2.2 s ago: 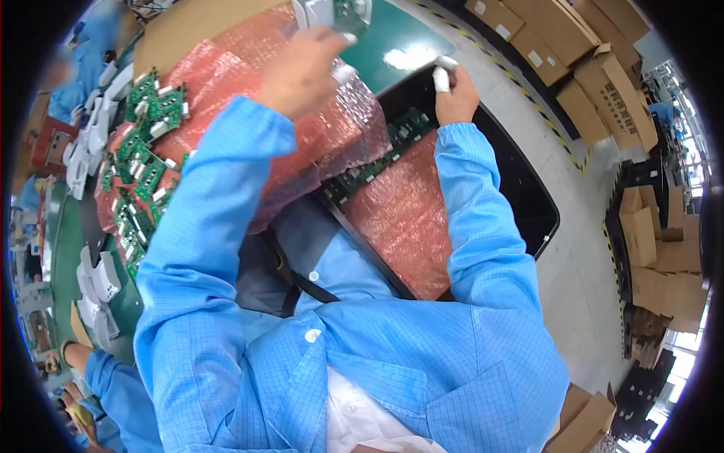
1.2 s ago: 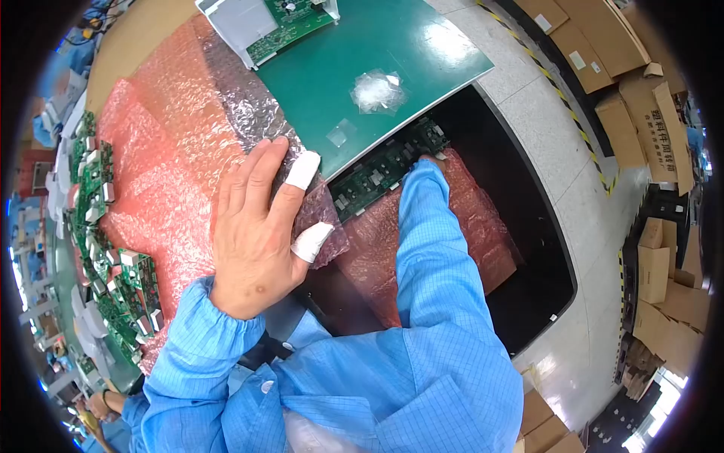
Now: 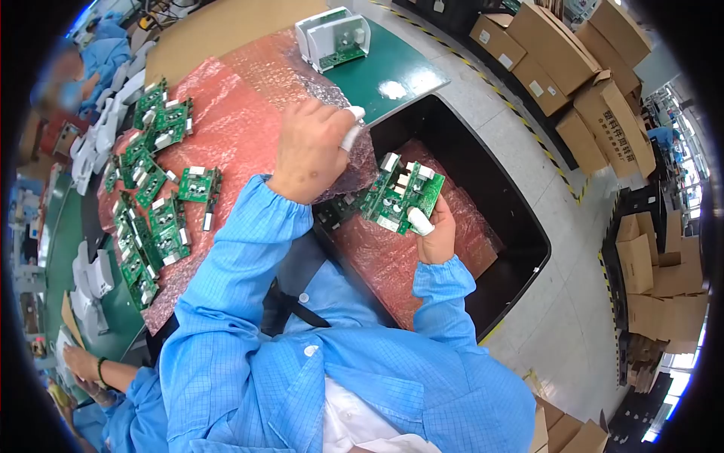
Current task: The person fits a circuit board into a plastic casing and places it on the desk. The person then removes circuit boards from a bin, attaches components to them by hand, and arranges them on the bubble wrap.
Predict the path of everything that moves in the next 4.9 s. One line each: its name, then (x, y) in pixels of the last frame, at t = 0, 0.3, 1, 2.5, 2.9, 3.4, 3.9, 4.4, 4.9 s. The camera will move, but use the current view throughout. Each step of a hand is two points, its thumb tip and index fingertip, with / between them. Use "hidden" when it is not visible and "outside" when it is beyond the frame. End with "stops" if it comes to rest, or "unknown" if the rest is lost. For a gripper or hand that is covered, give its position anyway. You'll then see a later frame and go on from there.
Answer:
green circuit board: (404, 195) (391, 195) (429, 179) (322, 174) (326, 168) (278, 124) (224, 124) (216, 124) (216, 124)
left hand: (352, 139)/(356, 116) (365, 152)/(365, 134) (388, 81)/(395, 74) (313, 153)/(312, 123) (312, 146)/(310, 116) (260, 103)/(260, 80) (210, 106)/(197, 88) (212, 181)/(197, 146) (113, 178)/(109, 168)
right hand: (409, 210)/(423, 182) (395, 207)/(406, 174) (432, 193)/(443, 174) (380, 181)/(370, 175) (373, 186)/(370, 169) (356, 150)/(357, 134) (407, 82)/(412, 74) (387, 87)/(387, 79) (293, 135)/(288, 111)

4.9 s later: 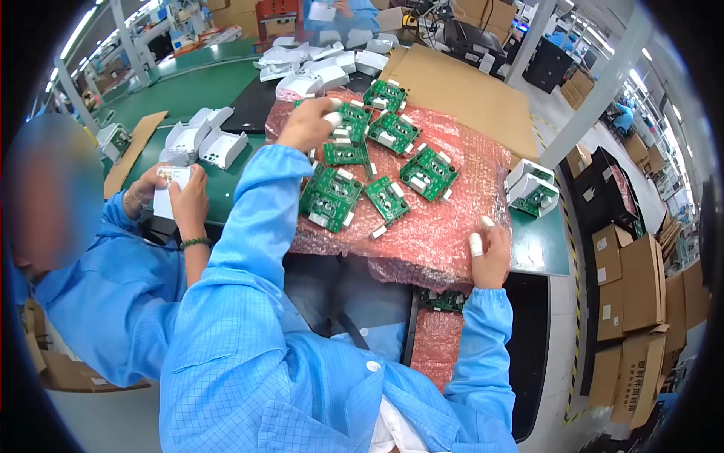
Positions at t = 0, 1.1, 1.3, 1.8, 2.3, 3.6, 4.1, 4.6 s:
white plastic casing: hidden hidden hidden hidden hidden (385, 40) (350, 23) hidden
left hand: (339, 118)/(339, 106) (420, 265)/(428, 251) (417, 267)/(430, 251) (426, 262)/(433, 249) (481, 241)/(476, 227) (390, 53)/(396, 48) (353, 36)/(352, 37) unknown
right hand: (476, 237)/(488, 221) (463, 232)/(475, 216) (463, 231)/(474, 215) (465, 231)/(478, 213) (469, 239)/(483, 220) (472, 220)/(481, 206) (468, 230)/(479, 214) unknown

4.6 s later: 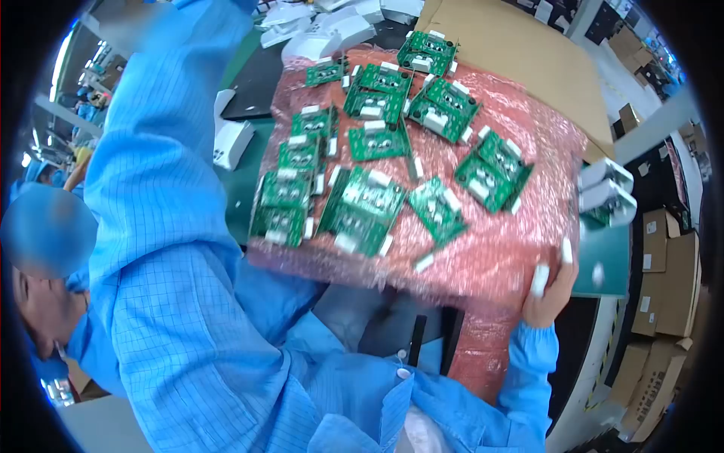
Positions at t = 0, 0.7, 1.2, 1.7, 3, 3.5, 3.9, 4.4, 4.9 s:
green circuit board: hidden (517, 286) (517, 286) (518, 284) (506, 344) (479, 351) (474, 365) (470, 350) (507, 317)

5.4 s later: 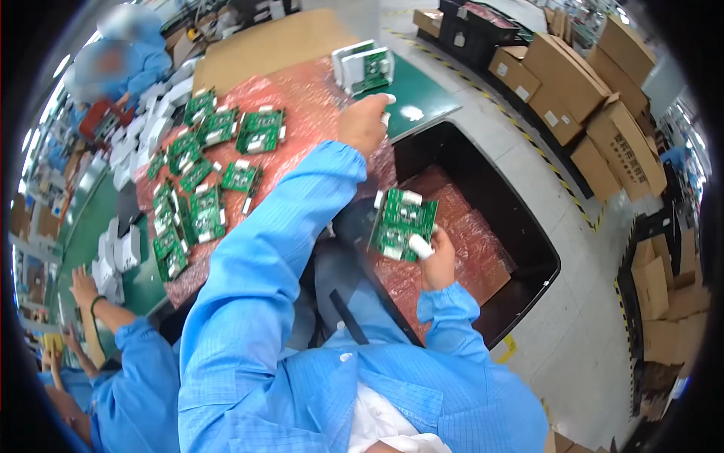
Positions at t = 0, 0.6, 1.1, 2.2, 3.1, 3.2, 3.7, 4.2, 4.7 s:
green circuit board: (404, 225) (413, 189) (354, 202) (301, 161) (295, 160) stops
green circuit board: hidden hidden hidden hidden hidden hidden hidden (421, 242) (341, 244)
left hand: (385, 118)/(389, 103) (402, 156)/(397, 143) (349, 187)/(347, 164) (297, 138)/(287, 126) (379, 245)/(375, 244) (379, 248)/(376, 244) (381, 245)/(375, 240) (381, 230)/(378, 219) (315, 231)/(317, 217)
right hand: (412, 239)/(420, 223) (419, 203)/(430, 188) (391, 214)/(393, 199) (411, 114)/(414, 105) (393, 220)/(396, 219) (390, 217)/(393, 216) (386, 207)/(389, 207) (424, 247)/(429, 232) (353, 251)/(352, 230)

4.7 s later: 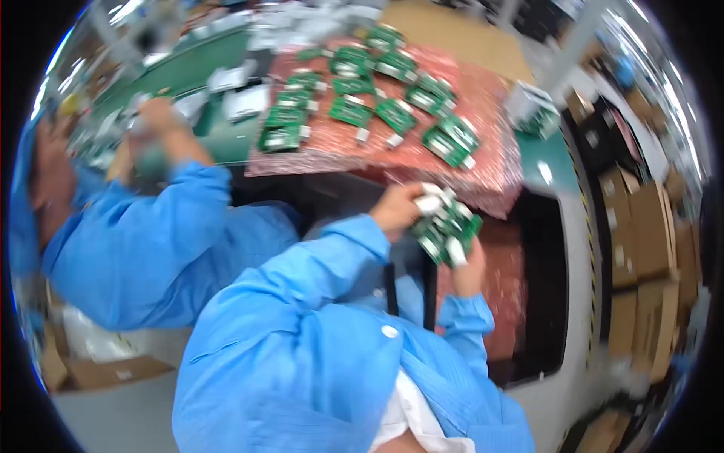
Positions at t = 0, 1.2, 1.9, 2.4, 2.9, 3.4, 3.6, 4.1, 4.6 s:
green circuit board: (447, 229) (504, 251) (530, 244) (494, 232) (464, 217) (448, 197) (448, 197) (437, 187) (447, 54)
left hand: (438, 204)/(443, 195) (505, 208)/(510, 200) (533, 202)/(530, 201) (493, 215)/(494, 188) (458, 202)/(461, 180) (444, 184)/(450, 161) (442, 183)/(448, 163) (432, 173)/(435, 151) (442, 42)/(442, 38)
right hand: (452, 241)/(460, 225) (497, 264)/(506, 247) (517, 257)/(528, 245) (510, 241)/(513, 226) (479, 231)/(487, 217) (472, 231)/(472, 222) (465, 230)/(467, 221) (471, 221)/(475, 213) (541, 162)/(541, 153)

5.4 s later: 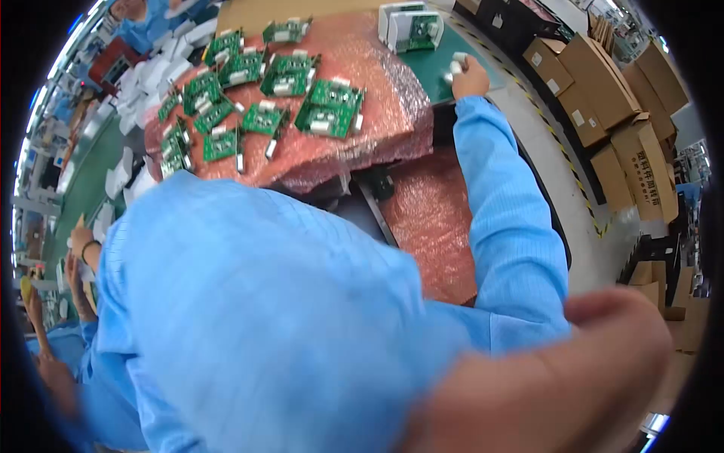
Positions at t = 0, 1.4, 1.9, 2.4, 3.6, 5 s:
green circuit board: (287, 32) (305, 29) (299, 32) stops
green circuit board: (379, 185) (379, 185) (379, 185) (379, 185) hidden (448, 232)
left hand: (473, 331)/(505, 322) (319, 41)/(319, 39) (263, 26)/(247, 19) (133, 82)/(137, 73) (407, 207)/(403, 196) (423, 206)/(423, 194)
right hand: (450, 66)/(452, 58) (442, 67)/(447, 67) (444, 68)/(448, 69) (484, 96)/(489, 89) (378, 202)/(382, 199) (445, 244)/(457, 219)

